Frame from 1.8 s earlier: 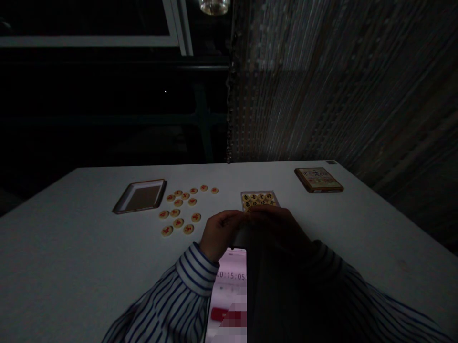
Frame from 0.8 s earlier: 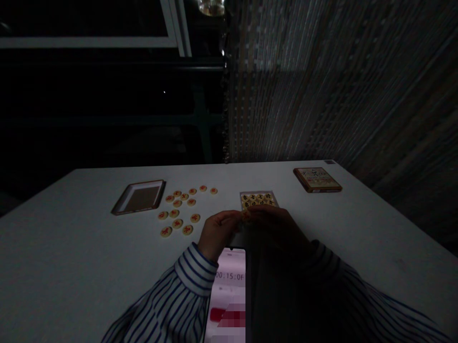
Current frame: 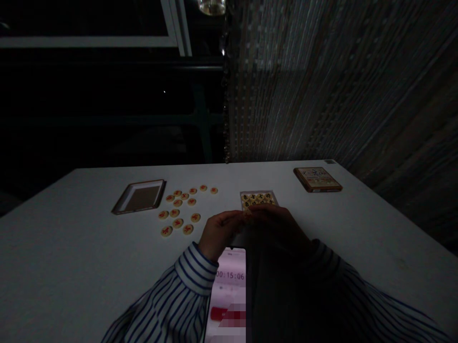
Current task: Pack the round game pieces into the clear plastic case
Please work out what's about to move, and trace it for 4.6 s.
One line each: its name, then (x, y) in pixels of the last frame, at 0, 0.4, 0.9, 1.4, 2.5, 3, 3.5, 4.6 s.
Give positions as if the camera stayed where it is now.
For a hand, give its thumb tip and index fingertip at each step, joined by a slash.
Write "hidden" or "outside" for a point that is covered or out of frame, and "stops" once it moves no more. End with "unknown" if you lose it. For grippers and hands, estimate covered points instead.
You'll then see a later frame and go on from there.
round wooden game piece with red character: (248, 213) (246, 215) (248, 215) (247, 214) (259, 208) (268, 209) (269, 212) (271, 215)
left hand: (245, 216)/(247, 215) (244, 216)/(245, 214) (244, 216)/(245, 216) (244, 216)/(245, 215) (239, 213)/(237, 209) (235, 211)/(232, 208) stops
right hand: (254, 214)/(249, 209) (254, 216)/(248, 209) (255, 215)/(249, 211) (251, 220)/(246, 211) (261, 214)/(258, 204) (271, 214)/(267, 204) (271, 219)/(267, 210) (270, 217)/(266, 212)

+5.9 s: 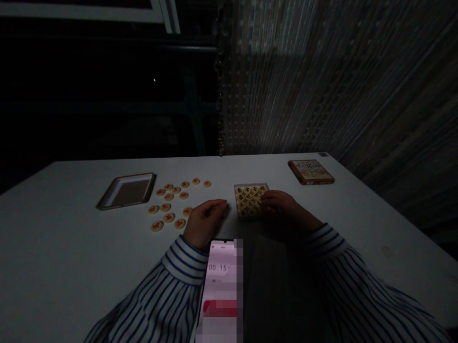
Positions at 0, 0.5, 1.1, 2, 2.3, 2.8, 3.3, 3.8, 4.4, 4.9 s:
left hand: (228, 205)/(227, 203) (228, 205)/(227, 203) (228, 205)/(227, 203) (226, 204)/(225, 202) (226, 203)/(225, 202) (226, 203)/(225, 202) (215, 197)/(217, 196) (197, 190)/(200, 189) (165, 193)/(168, 194) (175, 211)/(175, 209)
right hand: (265, 210)/(260, 206) (265, 210)/(260, 206) (265, 211)/(260, 204) (265, 213)/(260, 206) (264, 212)/(261, 206) (265, 212)/(260, 206) (277, 193)/(272, 189) (277, 192)/(270, 188) (273, 194)/(269, 190) (262, 189)/(258, 186)

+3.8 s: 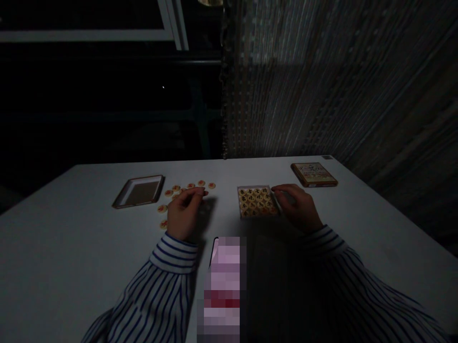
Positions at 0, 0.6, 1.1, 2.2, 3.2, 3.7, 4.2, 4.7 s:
round wooden game piece with red character: (186, 222) (186, 222) (186, 222) (186, 222) (186, 217) (188, 212) (193, 211) (198, 209)
left hand: (202, 190)/(204, 190) (173, 194)/(176, 194) (182, 211)/(181, 209) (187, 228)/(187, 215) (188, 222)/(188, 211) (190, 216)/(192, 204) (197, 214)/(196, 207) (204, 214)/(201, 207)
right hand: (277, 193)/(271, 190) (274, 195)/(270, 191) (263, 190)/(259, 187) (209, 213)/(204, 212) (210, 215)/(204, 213) (212, 215)/(206, 212) (225, 212)/(220, 209) (253, 190)/(250, 188)

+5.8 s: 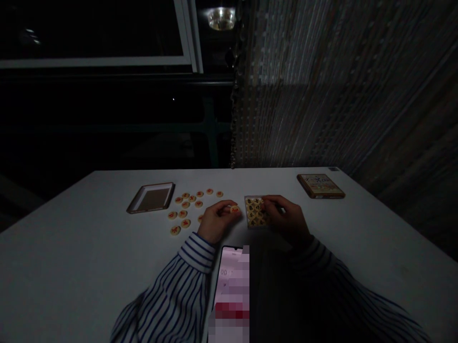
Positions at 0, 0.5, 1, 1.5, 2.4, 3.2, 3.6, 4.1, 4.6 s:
round wooden game piece with red character: (234, 209) (235, 211) (239, 213) (243, 211) (247, 213) (262, 206) (262, 212) (264, 217) (264, 219)
left hand: (243, 213)/(239, 206) (241, 214)/(238, 209) (241, 212)/(238, 209) (242, 211)/(242, 208) (245, 213)/(245, 210) (241, 213)/(239, 216) stops
right hand: (266, 203)/(262, 200) (261, 204)/(256, 200) (252, 211)/(247, 209) (247, 217)/(243, 209) (248, 220)/(246, 209) (265, 212)/(262, 202) (264, 217)/(262, 209) (264, 222)/(262, 215) (265, 223)/(261, 216)

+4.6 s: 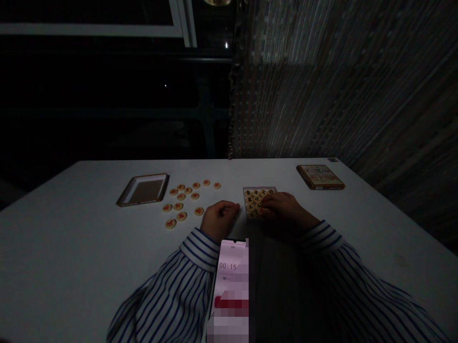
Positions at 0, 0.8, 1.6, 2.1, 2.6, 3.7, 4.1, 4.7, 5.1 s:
left hand: (240, 206)/(238, 209) (239, 206)/(239, 209) (239, 206)/(239, 209) (240, 207)/(239, 210) (240, 207)/(239, 211) (237, 204)/(236, 208) (221, 196)/(221, 199) (197, 189)/(197, 190) (195, 195)/(193, 195)
right hand: (264, 215)/(260, 208) (264, 214)/(260, 209) (264, 214)/(260, 210) (265, 214)/(261, 211) (264, 214)/(261, 209) (269, 201)/(265, 194) (278, 191)/(273, 185) stops

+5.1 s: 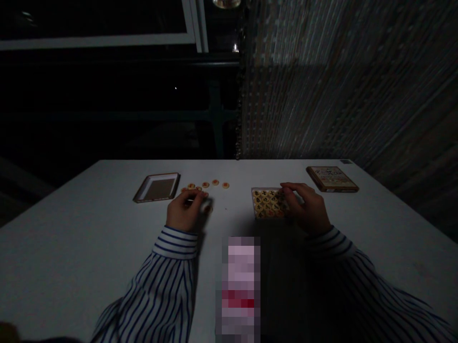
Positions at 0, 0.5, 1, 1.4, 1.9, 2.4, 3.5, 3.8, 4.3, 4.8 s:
round wooden game piece with red character: hidden hidden (208, 209) (208, 210) (209, 210) (209, 210) (210, 201) (215, 203) (223, 205) (230, 209)
left hand: (205, 194)/(203, 194) (209, 207)/(204, 200) (212, 212)/(209, 207) (212, 213)/(208, 208) (211, 213)/(209, 209) (211, 213)/(208, 207) (216, 205)/(211, 199) (220, 207)/(215, 200) (227, 211)/(224, 202) (235, 214)/(232, 205)
right hand: (287, 191)/(281, 187) (267, 195)/(262, 190) (235, 200)/(230, 197) (228, 211)/(224, 205) (228, 216)/(223, 210) (229, 215)/(225, 209) (229, 215)/(225, 210) (230, 214)/(226, 210) (237, 206)/(233, 203) (255, 204)/(250, 200)

